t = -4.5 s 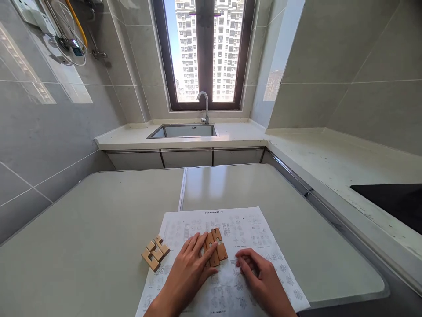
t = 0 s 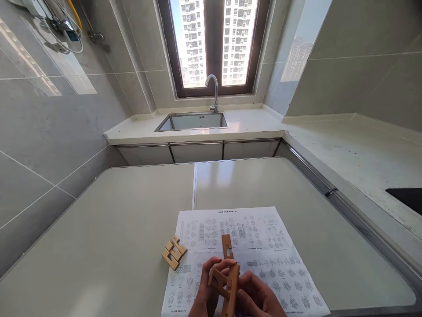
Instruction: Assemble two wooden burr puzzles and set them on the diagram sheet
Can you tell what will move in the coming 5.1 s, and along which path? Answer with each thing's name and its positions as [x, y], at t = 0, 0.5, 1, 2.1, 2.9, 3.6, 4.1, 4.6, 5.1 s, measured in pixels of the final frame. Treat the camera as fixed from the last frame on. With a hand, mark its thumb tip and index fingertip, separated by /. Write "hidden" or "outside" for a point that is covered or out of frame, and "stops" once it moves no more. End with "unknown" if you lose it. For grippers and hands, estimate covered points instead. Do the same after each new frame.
flat brown slotted puzzle piece: [219, 281] [219, 281] [246, 251] [241, 256] [238, 257] [239, 257] [238, 257] [240, 259] [242, 262]
flat brown slotted puzzle piece: [231, 289] [231, 288] [256, 259] hidden hidden hidden hidden hidden hidden
flat brown notched puzzle piece: [228, 247] [228, 247] [228, 253] [257, 260] [254, 265] [251, 263] [251, 264] [252, 264] [258, 267]
left hand: outside/[223, 262] outside/[221, 260] [230, 262]/[225, 245] [261, 276]/[257, 294] [257, 272]/[250, 294] [249, 268]/[247, 295] [250, 269]/[247, 294] [254, 273]/[250, 295] [257, 280]/[257, 297]
right hand: [240, 291]/[237, 295] [239, 290]/[233, 292] [263, 266]/[257, 259] [256, 271]/[255, 268] [256, 274]/[254, 275] [258, 273]/[255, 272] [257, 274]/[256, 273] [258, 276]/[261, 279] [259, 278]/[264, 284]

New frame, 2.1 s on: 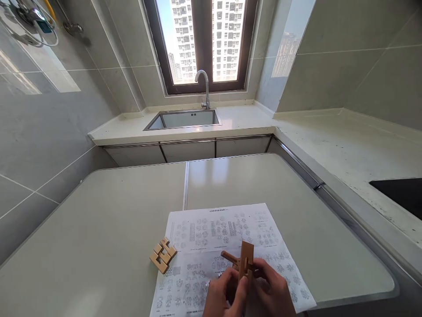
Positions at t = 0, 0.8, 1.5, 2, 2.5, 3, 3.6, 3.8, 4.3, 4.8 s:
flat brown slotted puzzle piece: [230, 257] [228, 258] [228, 258] [228, 258] [229, 259] [232, 263] [240, 259] [243, 256] [240, 255] [236, 266]
flat brown notched puzzle piece: [247, 260] [244, 264] [241, 262] [241, 263] [243, 263] [248, 265] [259, 266] [262, 262] [259, 261] [252, 265]
left hand: [249, 277]/[246, 295] [245, 274]/[239, 295] [238, 270]/[236, 297] [239, 271]/[236, 296] [242, 274]/[239, 297] [246, 281]/[246, 298] [244, 280]/[241, 282] [244, 278]/[243, 259] [253, 291]/[235, 247] [263, 296]/[237, 237]
right hand: [245, 272]/[244, 269] [245, 275]/[244, 275] [247, 274]/[245, 273] [246, 274]/[245, 274] [247, 276]/[250, 279] [248, 279]/[253, 284] [254, 273]/[261, 279] [256, 273]/[259, 273] [254, 273]/[257, 273] [253, 279]/[256, 279]

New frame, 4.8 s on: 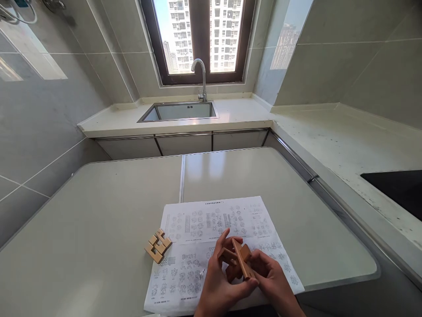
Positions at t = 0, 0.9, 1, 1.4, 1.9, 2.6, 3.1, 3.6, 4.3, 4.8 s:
flat brown slotted puzzle piece: [229, 256] [219, 254] [219, 253] [252, 219] [257, 205] [256, 201] [252, 205] stops
flat brown slotted puzzle piece: [241, 260] [227, 265] [225, 263] [250, 224] [255, 209] [254, 204] [248, 209] stops
flat brown notched puzzle piece: [244, 254] [230, 250] [229, 249] [252, 214] [256, 201] [254, 196] [248, 202] stops
left hand: [254, 283]/[231, 229] [236, 280]/[215, 232] [231, 275]/[212, 231] [193, 266]/[193, 259] [187, 267]/[189, 269] [201, 274]/[204, 267] [199, 269]/[202, 268] [200, 269]/[203, 266] [170, 244]/[154, 230] [176, 247]/[161, 230]
right hand: [245, 268]/[248, 268] [242, 261]/[240, 261] [242, 260]/[240, 258] [262, 227]/[265, 224] [265, 209]/[268, 209] [263, 205]/[266, 204] [265, 227]/[269, 221] [254, 244]/[253, 244] stops

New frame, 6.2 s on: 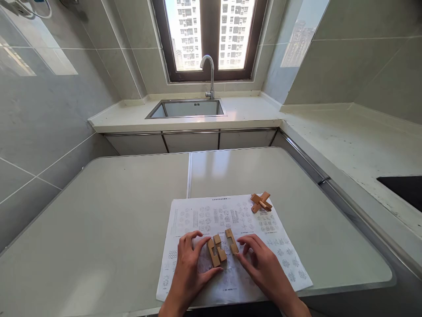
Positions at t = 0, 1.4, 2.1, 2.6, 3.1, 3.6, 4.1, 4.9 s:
pale notched wooden block: [213, 253] [215, 271] [205, 263] [206, 260] [216, 268] [218, 272] stops
pale notched wooden block: [220, 248] [220, 248] [219, 249] [223, 258] [225, 264] [225, 267] [224, 271] [222, 271]
pale notched wooden block: [231, 241] [210, 264] [202, 253] [203, 251] [212, 259] [212, 264] [212, 270] [210, 268]
left hand: [217, 265]/[210, 237] [217, 288]/[211, 252] [210, 274]/[202, 247] [212, 270]/[202, 244] [218, 282]/[213, 251] [220, 290]/[215, 256] [219, 290]/[218, 257] [221, 293]/[214, 257]
right hand: [240, 252]/[238, 246] [221, 265]/[216, 263] [223, 260]/[223, 248] [224, 263]/[221, 253] [229, 268]/[222, 260] [229, 270]/[224, 263] [229, 274]/[221, 267] [229, 271]/[221, 260]

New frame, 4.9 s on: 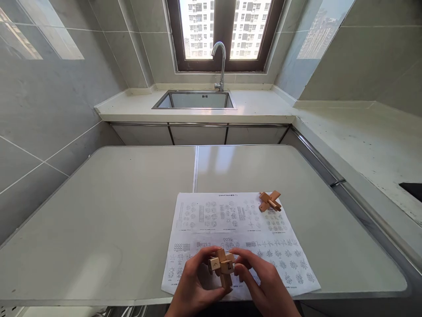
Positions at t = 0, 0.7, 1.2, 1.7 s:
pale notched wooden block: [224, 269] [225, 266] [266, 221] [278, 222]
pale notched wooden block: [228, 266] [229, 261] [267, 225] [280, 225]
pale notched wooden block: [217, 262] [218, 262] [261, 222] [272, 221]
right hand: [237, 267]/[229, 256] [237, 256]/[238, 276] [269, 226]/[271, 232] [279, 226]/[288, 233]

